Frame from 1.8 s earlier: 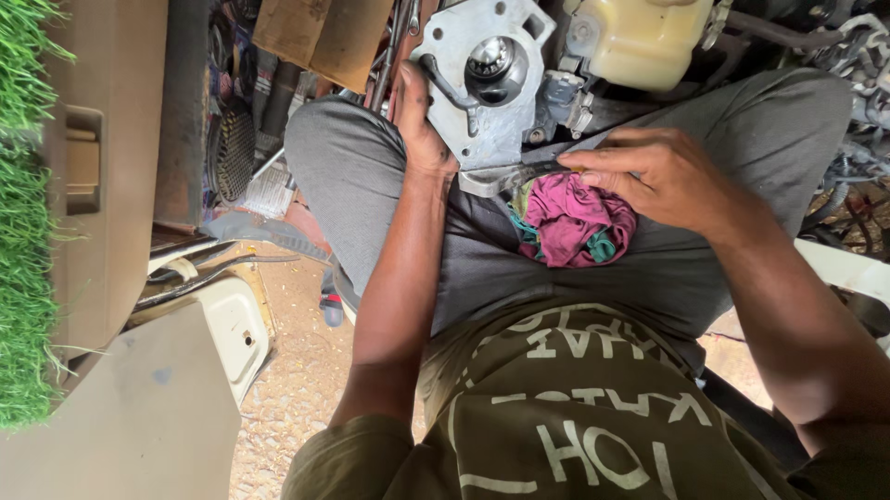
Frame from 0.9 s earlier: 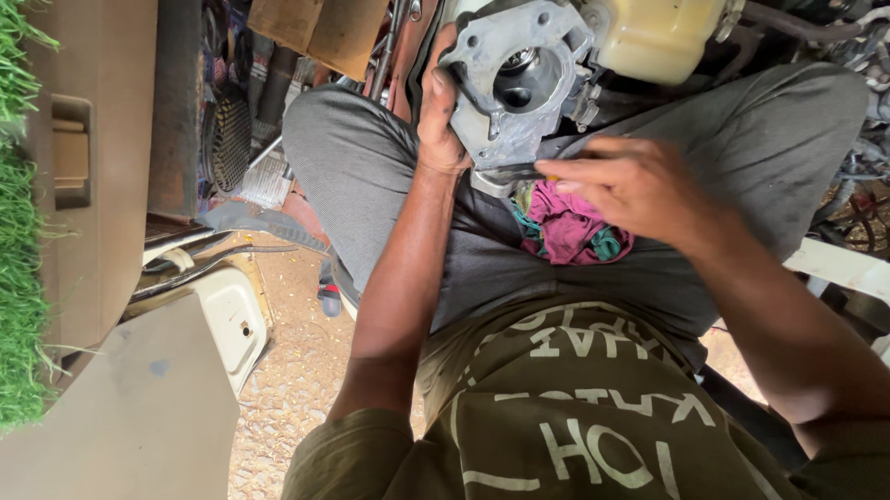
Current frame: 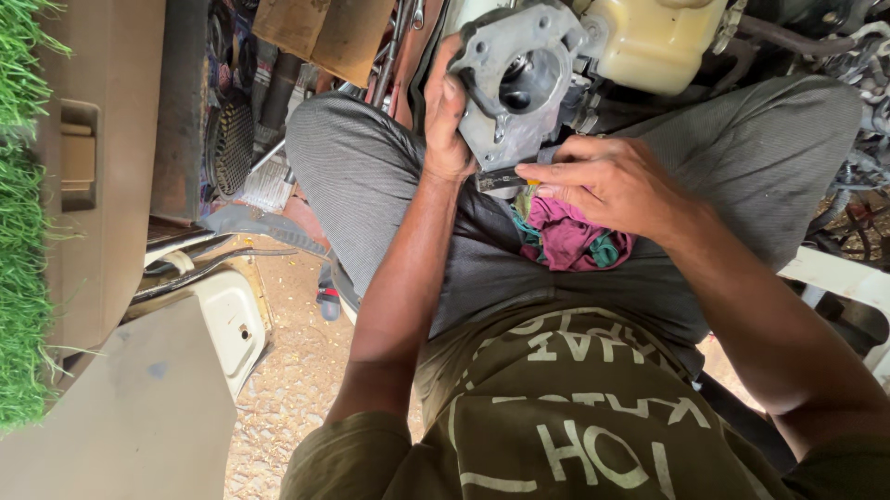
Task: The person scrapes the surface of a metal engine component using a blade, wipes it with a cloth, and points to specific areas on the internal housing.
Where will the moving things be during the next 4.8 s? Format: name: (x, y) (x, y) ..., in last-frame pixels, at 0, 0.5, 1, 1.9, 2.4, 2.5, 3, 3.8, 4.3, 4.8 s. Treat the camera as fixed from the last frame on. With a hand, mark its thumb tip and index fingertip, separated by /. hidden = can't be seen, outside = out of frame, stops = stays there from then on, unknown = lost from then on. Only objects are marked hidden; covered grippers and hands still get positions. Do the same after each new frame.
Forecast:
gray metal engine housing: (516, 92) (448, 67) (465, 73) (469, 74) (465, 85) (466, 83) (474, 84) (480, 83) (481, 76) (485, 75)
yellow scraping blade: (528, 178) (593, 88) (522, 164) (572, 135) (590, 151) (592, 155) (580, 143) (551, 150) (551, 143) (556, 139)
left hand: (450, 87)/(482, 31) (370, 89)/(387, 32) (433, 104)/(400, 4) (446, 103)/(404, 6) (427, 103)/outside (428, 104)/(416, 7) (432, 102)/(420, 10) (443, 103)/outside (445, 101)/(426, 2) (449, 96)/outside
right hand: (549, 188)/(521, 170) (596, 108)/(596, 84) (538, 176)/(532, 166) (585, 148)/(572, 132) (576, 167)/(565, 131) (579, 174)/(566, 139) (574, 173)/(552, 149) (560, 168)/(527, 158) (555, 160)/(528, 153) (558, 157)/(526, 148)

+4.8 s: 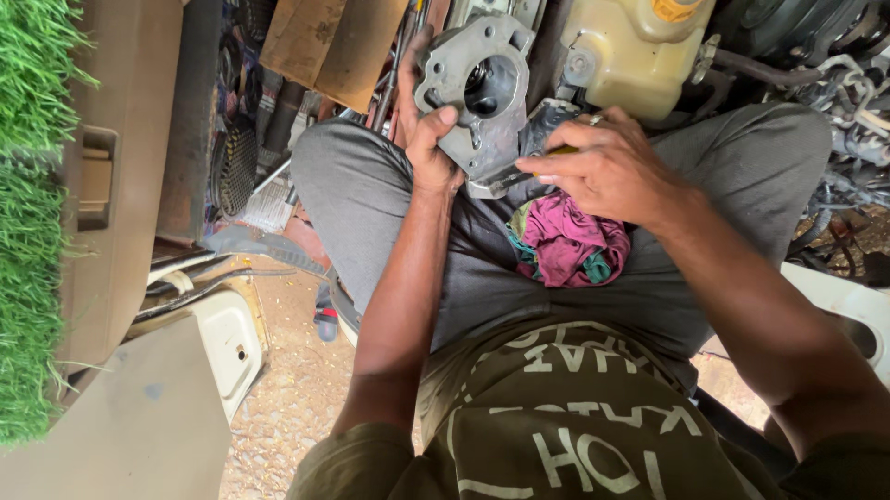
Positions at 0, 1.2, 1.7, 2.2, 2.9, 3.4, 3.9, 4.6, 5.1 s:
gray metal engine housing: (481, 100) (436, 90) (444, 93) (466, 108) (481, 119) (491, 117) (492, 109) (460, 101) (458, 105)
yellow scraping blade: (548, 158) (591, 126) (600, 161) (541, 170) (538, 179) (509, 186) (502, 187) (559, 126) (625, 170)
left hand: (448, 118)/(424, 33) (400, 112)/(374, 55) (402, 110)/(403, 68) (422, 119)/(422, 52) (437, 132)/(439, 33) (453, 135)/(452, 33) (455, 128)/(442, 37) (429, 122)/(400, 42) (415, 118)/(412, 51)
right hand: (550, 175)/(520, 166) (606, 149)/(596, 121) (599, 149)/(598, 115) (560, 176)/(550, 164) (566, 183)/(546, 177) (534, 190)/(516, 188) (529, 196)/(512, 188) (573, 142)/(570, 133) (610, 162)/(595, 131)

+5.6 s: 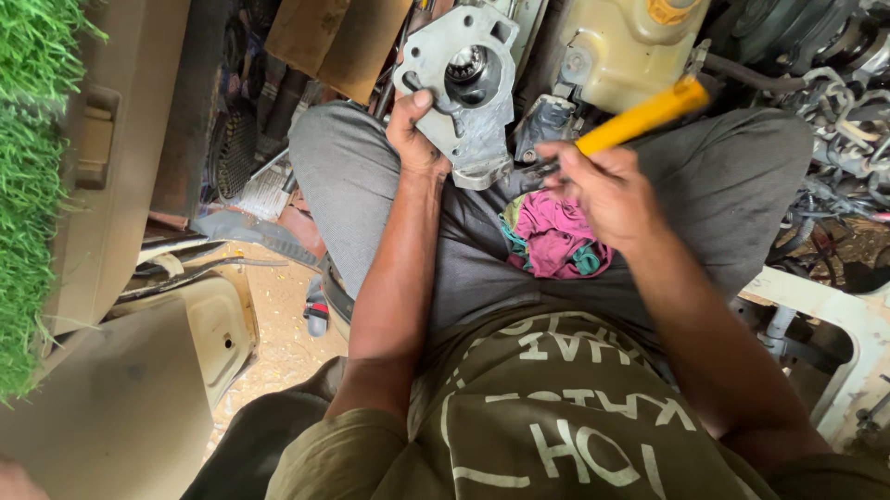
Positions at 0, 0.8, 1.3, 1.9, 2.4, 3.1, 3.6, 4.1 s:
gray metal engine housing: (464, 92) (489, 94) (493, 93) (464, 84) (463, 80) (463, 82) (460, 85) (459, 89)
yellow scraping blade: (609, 135) (568, 128) (562, 129) (611, 127) (614, 123) (637, 113) (604, 80) (567, 90)
left hand: (423, 97)/(422, 40) (463, 116)/(427, 27) (476, 118)/(431, 29) (429, 99)/(411, 37) (425, 94)/(421, 51) (428, 96)/(408, 36) stops
right hand: (567, 157)/(547, 153) (535, 148)/(540, 149) (523, 150)/(527, 153) (590, 170)/(604, 130) (571, 178)/(639, 94) (575, 134)/(604, 105) (540, 124)/(569, 117) (543, 133)/(550, 124)

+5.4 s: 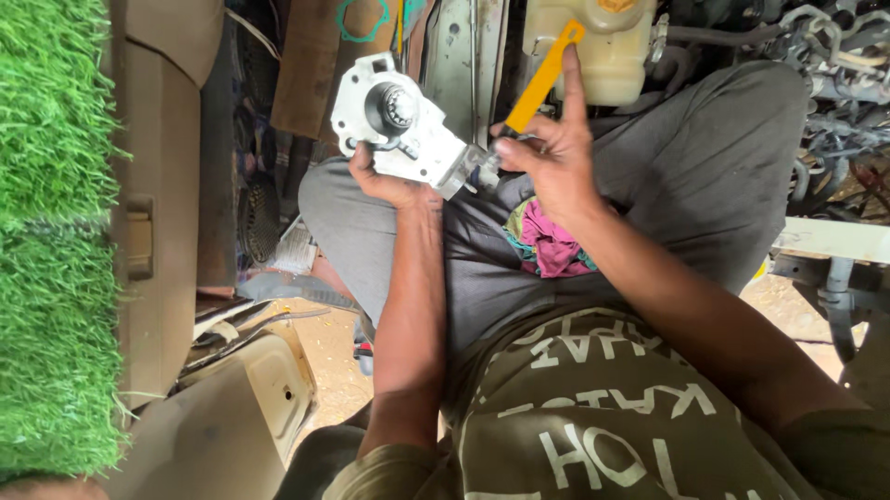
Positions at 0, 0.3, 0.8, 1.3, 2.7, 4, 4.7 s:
yellow scraping blade: (526, 108) (529, 101) (526, 108) (534, 109) (535, 90) (537, 101) (523, 107)
right hand: (500, 143)/(574, 55) (498, 128)/(582, 55) (496, 138)/(560, 68) (501, 138)/(559, 72) (537, 87)/(531, 71) (514, 119)/(519, 119) (508, 129)/(512, 123)

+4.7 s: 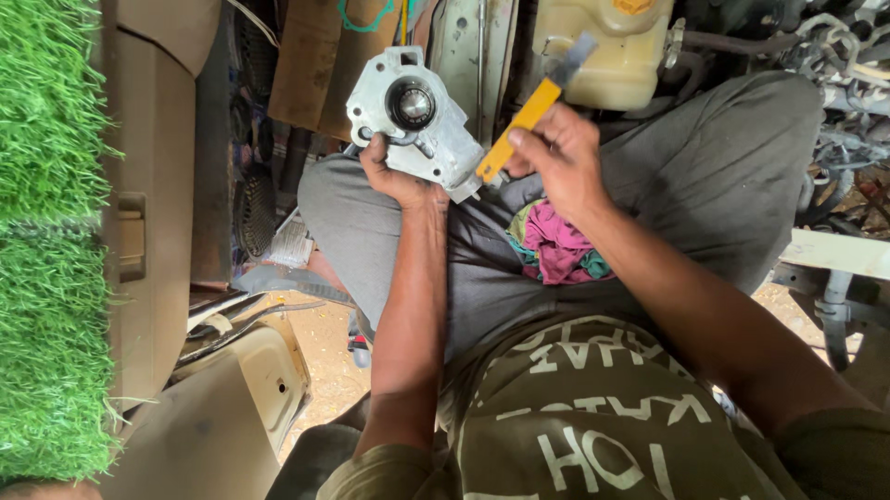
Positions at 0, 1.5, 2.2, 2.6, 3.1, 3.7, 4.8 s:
gray metal engine housing: (416, 122) (422, 121) (433, 120) (441, 116) (441, 119) (446, 121) (453, 121)
yellow scraping blade: (535, 108) (576, 82) (554, 93) (532, 115) (561, 90) (545, 108) (545, 117)
left hand: (375, 137)/(384, 105) (381, 140)/(384, 107) (397, 136)/(397, 102) (406, 134)/(394, 88) (407, 137)/(387, 76) (420, 142)/(384, 70) (439, 147)/(383, 78)
right hand: (520, 130)/(523, 124) (546, 111)/(547, 104) (529, 122)/(531, 116) (509, 141)/(511, 131) (531, 121)/(535, 123) (525, 131)/(529, 135) (520, 143)/(527, 146)

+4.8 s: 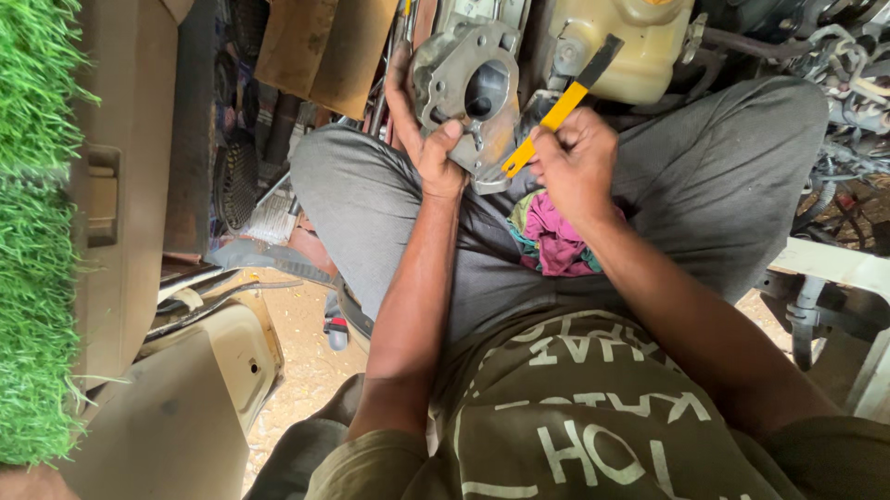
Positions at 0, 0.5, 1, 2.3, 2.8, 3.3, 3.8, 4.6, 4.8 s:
gray metal engine housing: (471, 101) (475, 100) (465, 99) (453, 82) (451, 116) (450, 92) (472, 114) (478, 151) (484, 208)
yellow scraping blade: (562, 107) (556, 117) (544, 124) (648, 135) (607, 284) (630, 199) (663, 76) (678, 104) (686, 100)
left hand: (456, 127)/(400, 49) (461, 126)/(403, 48) (458, 122)/(394, 53) (419, 107)/(387, 53) (412, 108)/(390, 69) (412, 108)/(411, 73) (429, 118)/(437, 77) (438, 143)/(435, 96) (439, 184)/(472, 168)
right hand: (534, 131)/(540, 136) (535, 133)/(540, 136) (520, 147)/(525, 150) (604, 147)/(608, 129) (614, 291)/(576, 263) (611, 227)/(590, 205) (614, 101)/(632, 68) (618, 173)/(667, 70) (622, 179)/(658, 91)

